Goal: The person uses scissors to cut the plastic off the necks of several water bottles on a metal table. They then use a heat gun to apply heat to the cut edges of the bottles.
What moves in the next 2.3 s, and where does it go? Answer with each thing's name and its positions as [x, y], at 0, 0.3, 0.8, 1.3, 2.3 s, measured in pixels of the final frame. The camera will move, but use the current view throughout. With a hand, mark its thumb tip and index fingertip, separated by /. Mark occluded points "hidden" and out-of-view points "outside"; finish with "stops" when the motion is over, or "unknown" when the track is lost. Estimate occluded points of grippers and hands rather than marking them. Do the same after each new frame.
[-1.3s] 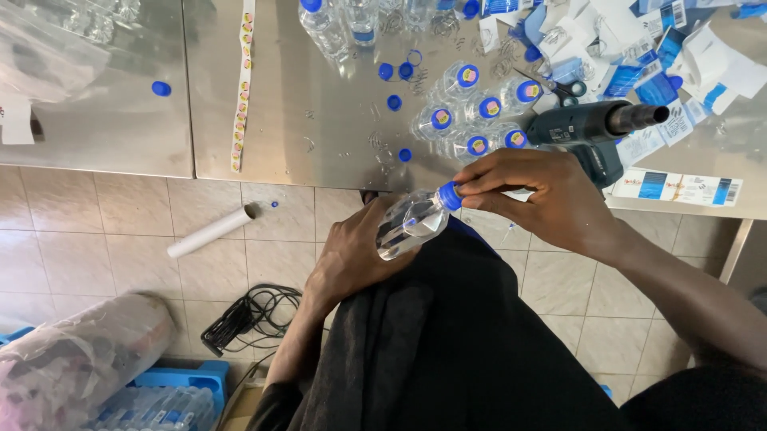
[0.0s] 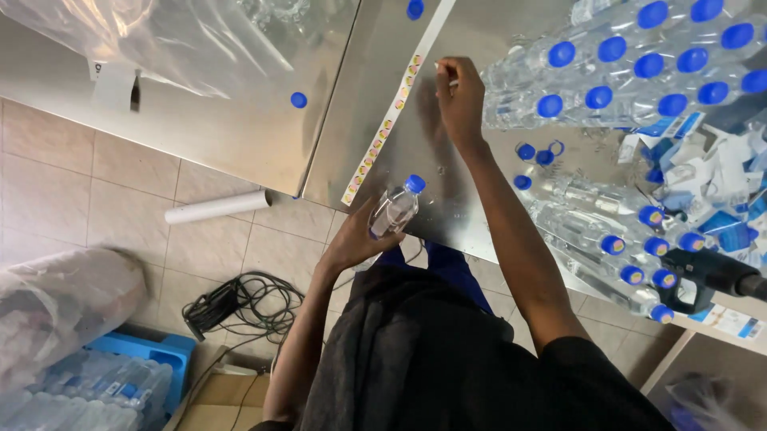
clear water bottle with blue cap: [397, 208] [378, 187] [368, 180] [376, 195] [557, 213]
white strip of round stickers: [389, 117] [391, 117] [398, 103] [411, 96] [411, 96]
water bottle with stickered blue cap: [578, 230] [578, 230] [578, 230] [578, 230] [586, 257]
left hand: [402, 236]/[381, 194] [388, 212]/[375, 166] [378, 203]/[364, 168] [391, 219]/[377, 178] [560, 243]/[572, 195]
right hand: [442, 66]/[437, 63] [429, 41]/[425, 39] [426, 47]/[427, 32] [455, 73]/[452, 52] [605, 275]/[635, 282]

